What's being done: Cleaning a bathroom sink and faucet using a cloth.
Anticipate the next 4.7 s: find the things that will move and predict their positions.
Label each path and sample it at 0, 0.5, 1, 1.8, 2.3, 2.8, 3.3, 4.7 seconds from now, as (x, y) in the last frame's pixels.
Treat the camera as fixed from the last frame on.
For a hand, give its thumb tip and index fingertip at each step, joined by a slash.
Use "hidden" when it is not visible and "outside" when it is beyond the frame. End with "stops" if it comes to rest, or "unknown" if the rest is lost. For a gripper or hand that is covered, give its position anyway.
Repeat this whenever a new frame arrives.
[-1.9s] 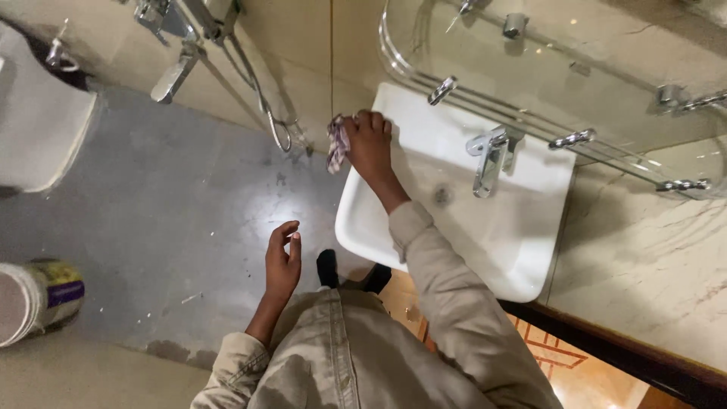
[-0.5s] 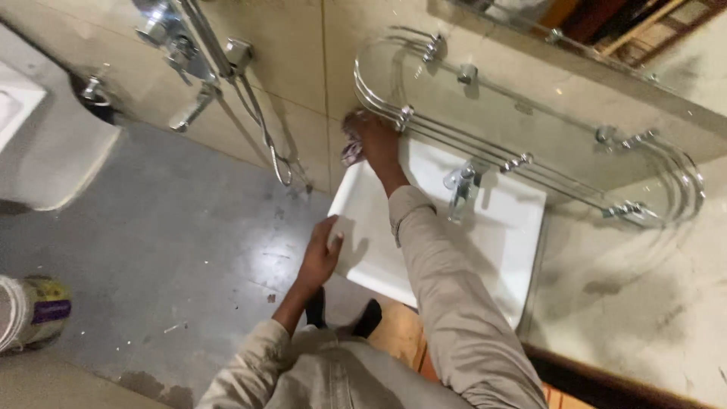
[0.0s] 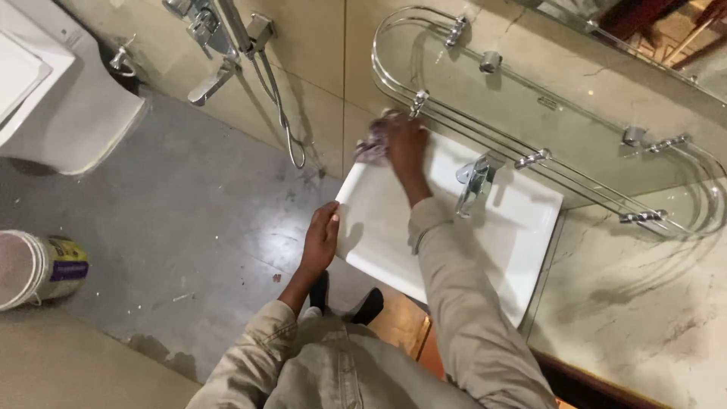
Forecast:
purple and white checked cloth: (379, 139) (385, 137) (440, 162) (517, 161) (512, 181) (523, 190) (536, 209) (551, 195)
left hand: (335, 217)/(336, 204) (345, 221)/(343, 207) (345, 228)/(340, 211) (478, 165)/(473, 140) (520, 161)/(520, 137) (506, 156)/(507, 134) (511, 160)/(504, 155) (514, 154)/(506, 149)
right hand: (380, 140)/(380, 130) (390, 137)/(387, 128) (441, 171)/(447, 144) (517, 174)/(524, 165) (524, 176)/(529, 170) (534, 185)/(533, 177) (545, 223)/(554, 201) (534, 190)/(553, 183)

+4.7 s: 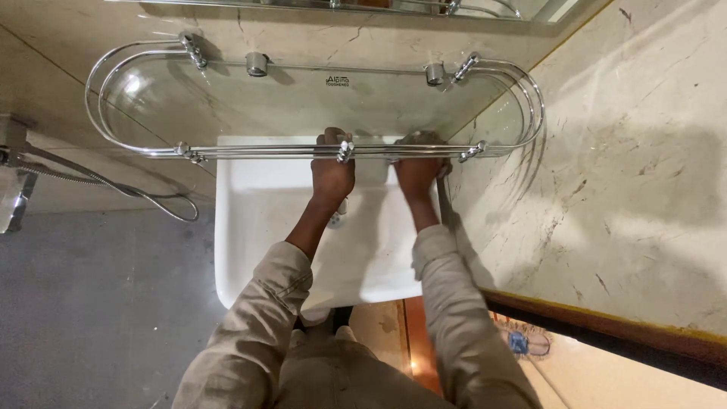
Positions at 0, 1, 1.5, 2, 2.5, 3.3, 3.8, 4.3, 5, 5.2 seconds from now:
purple and white checked cloth: (415, 152) (410, 159) (420, 186) (421, 195) (427, 224) (432, 278) (261, 357) (211, 299) (200, 191) (198, 176)
left hand: (350, 139)/(342, 137) (348, 141)/(347, 139) (348, 135)/(342, 132) (348, 144)/(345, 136) (348, 139)/(340, 142) (346, 139)/(334, 132) (324, 158)/(315, 144) (185, 274)/(202, 270) (158, 327)/(174, 312) (152, 326)/(169, 314)
right hand: (397, 155)/(411, 140) (395, 174)/(413, 153) (411, 195)/(418, 176) (414, 200)/(421, 184) (418, 228)/(431, 212) (405, 283)/(412, 266) (270, 336)/(274, 321) (219, 310)/(215, 289) (200, 192)/(190, 172) (194, 180)/(193, 157)

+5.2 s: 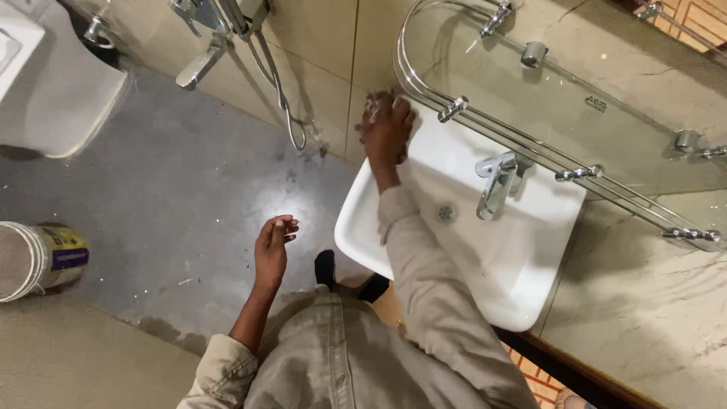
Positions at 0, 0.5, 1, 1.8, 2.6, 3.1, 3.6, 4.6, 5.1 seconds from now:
purple and white checked cloth: (375, 114) (348, 258) (480, 281) (541, 316) (570, 314) (550, 293) (551, 266) (546, 255) (579, 238)
left hand: (279, 221)/(291, 218) (347, 193)/(355, 192) (439, 292)/(448, 276) (506, 331)/(524, 332) (542, 334)/(571, 300) (540, 283)/(560, 276) (534, 254)/(543, 237) (539, 230)/(543, 226) (535, 195)/(544, 172)
right hand: (367, 115)/(383, 94) (337, 263)/(344, 240) (441, 294)/(458, 280) (513, 328)/(560, 324) (557, 311)/(582, 321) (561, 296)/(553, 278) (542, 273)/(577, 259) (556, 242)/(560, 234) (553, 243)/(592, 240)

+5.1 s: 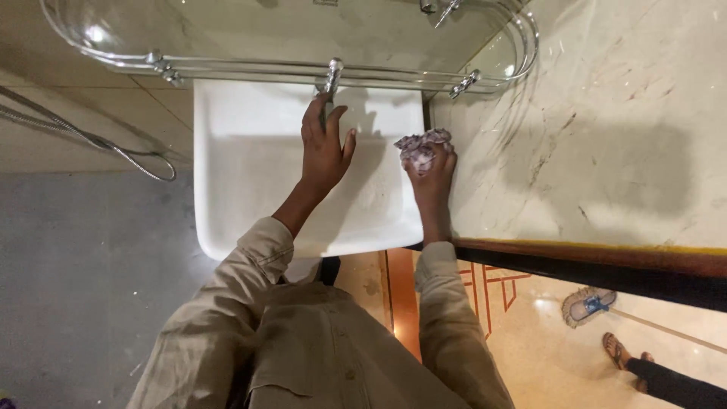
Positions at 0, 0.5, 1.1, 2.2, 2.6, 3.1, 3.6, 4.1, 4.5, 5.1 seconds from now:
purple and white checked cloth: (423, 149) (370, 117) (381, 109) (359, 118) (380, 111) (375, 140) (294, 161) (342, 214) (272, 122) (226, 118)
left hand: (351, 131)/(342, 106) (337, 136)/(344, 116) (339, 140)/(347, 121) (343, 136)/(346, 119) (339, 143)/(346, 120) (345, 151)/(345, 122) (302, 191)/(289, 140) (341, 239)/(343, 196) (287, 139)/(274, 112) (248, 117)/(240, 97)
right hand: (406, 164)/(433, 146) (362, 110)/(374, 89) (365, 116)/(364, 92) (358, 114)/(359, 105) (370, 102)/(393, 91) (364, 138)/(366, 120) (331, 142)/(301, 132) (387, 194)/(385, 173) (321, 121)/(335, 99) (310, 99)/(327, 89)

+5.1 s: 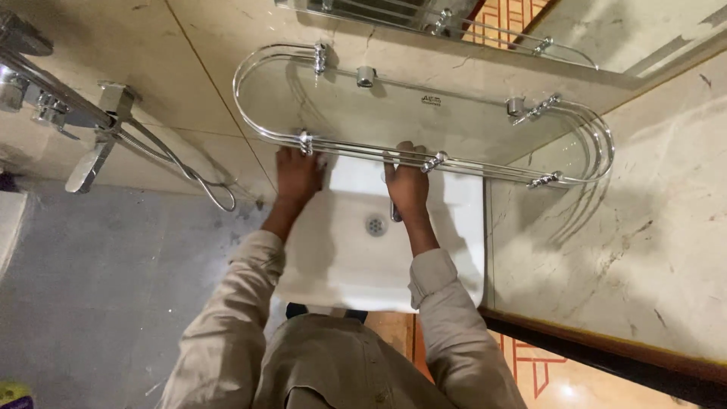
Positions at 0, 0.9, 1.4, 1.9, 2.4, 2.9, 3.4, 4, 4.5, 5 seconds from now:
purple and white checked cloth: (303, 160) (350, 167) (299, 158) (287, 172) (272, 229) (268, 267) (317, 294) (381, 302) (353, 308) (423, 302)
left hand: (322, 162)/(319, 144) (379, 181)/(383, 162) (317, 168)/(319, 138) (302, 209)/(305, 169) (289, 249)/(288, 228) (275, 268)/(268, 252) (340, 304)/(343, 284) (384, 303)/(384, 271) (359, 309)/(359, 278) (423, 314)/(423, 283)
right hand: (384, 155)/(400, 149) (389, 161)/(398, 156) (392, 156)/(400, 150) (390, 168)/(397, 165) (391, 148)/(406, 150) (284, 247)/(280, 229) (343, 297)/(346, 275) (369, 316)/(384, 281) (348, 315)/(355, 285) (417, 309)/(426, 292)

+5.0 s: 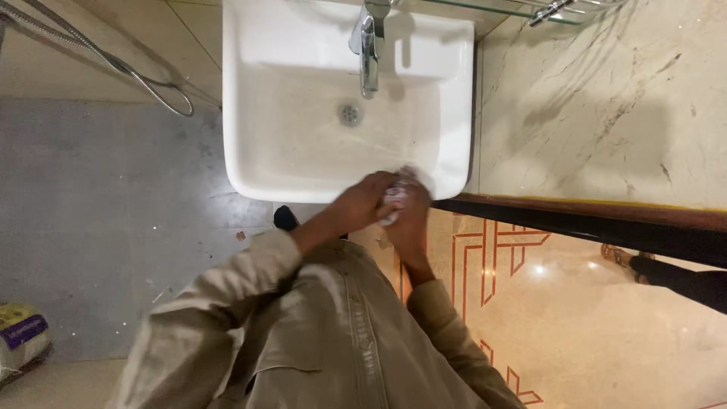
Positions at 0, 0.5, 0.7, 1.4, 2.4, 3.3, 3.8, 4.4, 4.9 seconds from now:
purple and white checked cloth: (398, 197) (465, 157) (463, 159) (450, 79) (389, 49) (388, 37) (394, 49) (393, 58) (389, 50)
left hand: (397, 207)/(397, 175) (422, 212)/(436, 180) (404, 215)/(424, 189) (337, 110)/(342, 90) (319, 56)/(315, 20) (321, 58)/(316, 23) (322, 60)/(316, 25) (320, 60)/(316, 26) (319, 16)/(317, 20)
right hand: (392, 205)/(401, 185) (455, 169)/(487, 149) (453, 167)/(486, 152) (450, 56)/(475, 28) (376, 54)/(388, 29) (380, 48)/(377, 20) (400, 63)/(393, 40) (391, 68)/(393, 34) (372, 52)/(411, 36)

